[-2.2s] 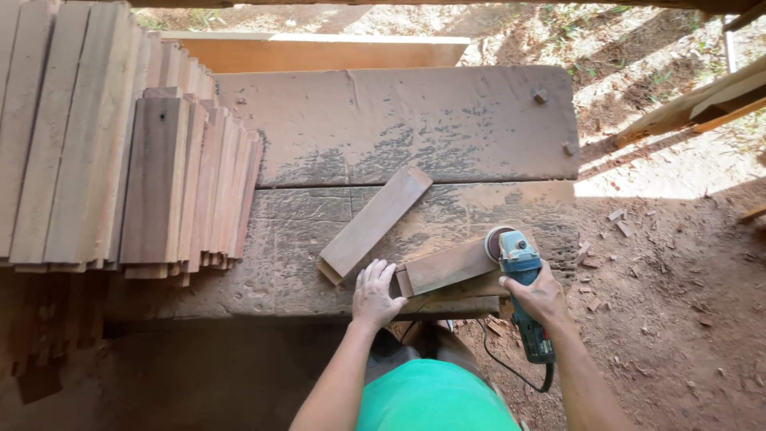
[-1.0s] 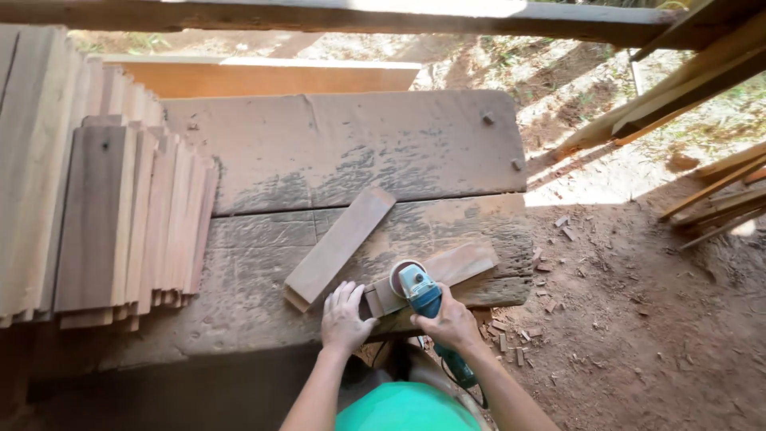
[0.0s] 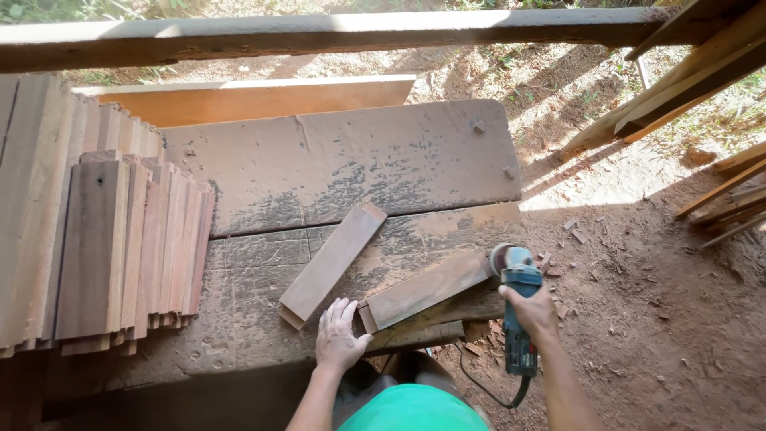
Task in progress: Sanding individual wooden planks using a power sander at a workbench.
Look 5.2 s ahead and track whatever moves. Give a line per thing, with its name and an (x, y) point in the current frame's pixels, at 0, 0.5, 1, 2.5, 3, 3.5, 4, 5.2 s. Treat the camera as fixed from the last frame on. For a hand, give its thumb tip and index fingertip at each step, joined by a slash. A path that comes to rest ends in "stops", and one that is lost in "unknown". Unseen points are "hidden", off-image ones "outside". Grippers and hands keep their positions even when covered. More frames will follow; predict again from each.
blue corded power sander: (519, 299) (493, 312) (458, 331) (541, 367) (556, 392) (534, 377) (495, 328) (417, 339)
left hand: (368, 336)/(353, 302) (371, 338)/(355, 303) (371, 340)/(354, 304) (398, 319)/(384, 284) (416, 286)/(448, 266) (429, 318)/(430, 278) (363, 334)/(357, 296) (355, 338)/(352, 302)
right hand: (504, 291)/(529, 285) (470, 313)/(497, 292) (436, 334)/(461, 307) (523, 367)/(543, 360) (538, 398)/(565, 398) (517, 386)/(540, 379) (480, 330)/(501, 304) (408, 351)/(419, 312)

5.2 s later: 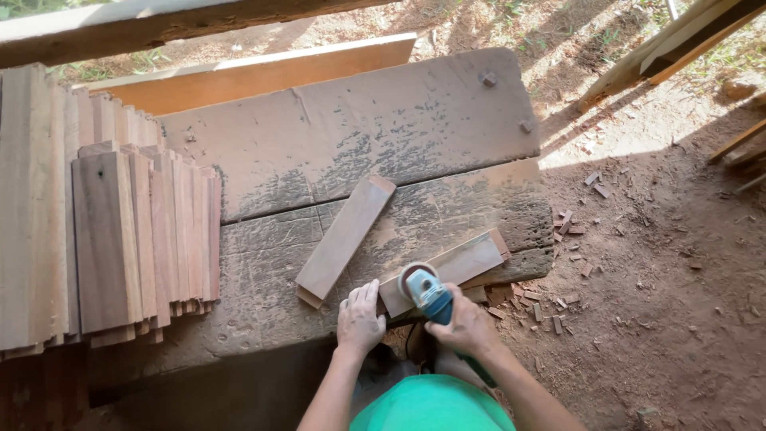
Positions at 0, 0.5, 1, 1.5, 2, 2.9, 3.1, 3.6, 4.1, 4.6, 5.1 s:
blue corded power sander: (442, 314) (479, 295) (508, 286) (527, 292) (477, 294) (519, 281) (553, 287) (560, 318) (567, 333) (585, 352) (585, 346)
short wooden plank with tenon ends: (444, 272) (439, 274) (435, 275) (437, 276) (433, 272) (432, 272) (429, 266) (436, 274) (433, 272) (454, 266) (454, 258)
left hand: (379, 315)/(373, 280) (375, 314)/(372, 282) (373, 314)/(370, 280) (371, 311)/(368, 277) (369, 311)/(365, 277) (371, 314)/(367, 281) (371, 313)/(365, 281) (379, 325)/(380, 300) (408, 320)/(385, 271) (464, 260)/(441, 265) (452, 291)/(445, 269)
right hand: (434, 326)/(442, 287) (469, 305)/(486, 268) (496, 295)/(513, 261) (510, 292)/(532, 273) (467, 300)/(484, 266) (507, 284)/(528, 258) (536, 281)/(557, 267) (544, 310)/(563, 306) (551, 326)/(568, 323) (570, 355)/(592, 357) (570, 348)/(588, 349)

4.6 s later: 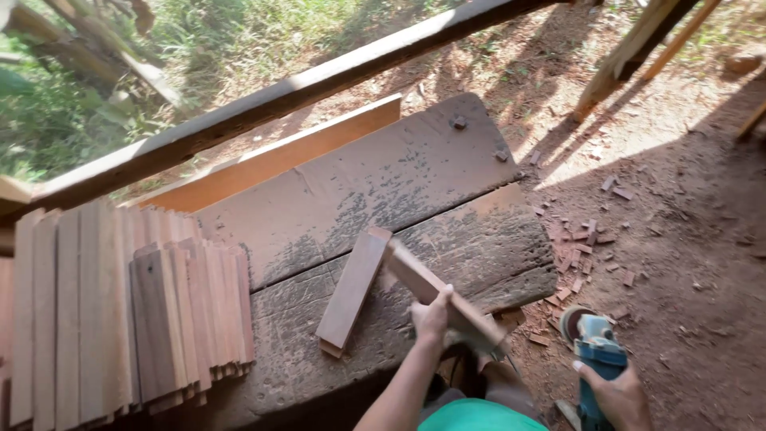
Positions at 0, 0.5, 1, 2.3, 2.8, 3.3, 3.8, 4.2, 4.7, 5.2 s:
blue corded power sander: (597, 364) (594, 357) (523, 307) (453, 333) (499, 312) (516, 302) (536, 293) (511, 297) (465, 320) (442, 334)
left hand: (448, 290)/(433, 298) (439, 323)/(429, 302) (396, 343)/(378, 311) (413, 347)/(385, 306) (408, 342)/(393, 305) (407, 343)/(394, 306) (405, 343)/(392, 306) (398, 351)/(379, 317) (398, 351)/(377, 321) (398, 353)/(377, 323)
right hand: (579, 369)/(608, 368) (577, 362)/(600, 360) (502, 310)/(524, 284) (438, 346)/(451, 312) (480, 320)/(497, 286) (492, 309)/(513, 277) (505, 296)/(533, 273) (483, 305)/(510, 274) (440, 332)/(461, 295) (418, 347)/(438, 311)

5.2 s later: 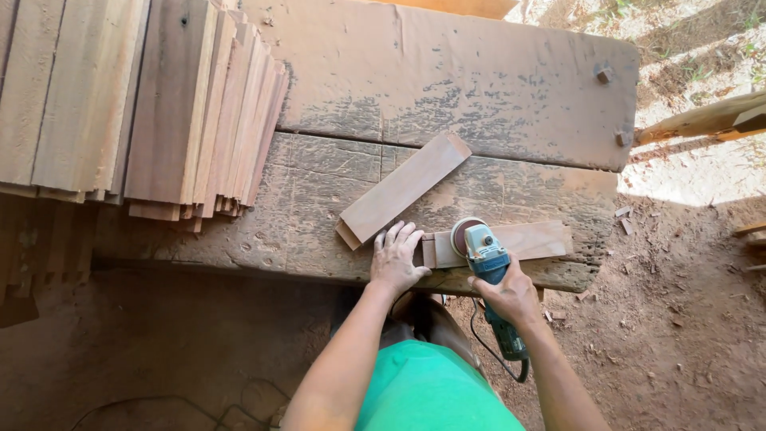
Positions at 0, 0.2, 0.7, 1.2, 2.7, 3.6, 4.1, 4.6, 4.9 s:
blue corded power sander: (493, 280) (481, 280) (526, 288) (515, 296) (509, 299) (518, 296) (474, 299) (503, 293) (555, 289)
right hand: (466, 281)/(494, 257) (458, 282)/(486, 255) (495, 282)/(529, 268) (489, 293)/(522, 273) (489, 301)/(519, 276) (492, 292)/(527, 276) (456, 303)/(481, 274) (484, 291)/(510, 270) (531, 281)/(566, 271)

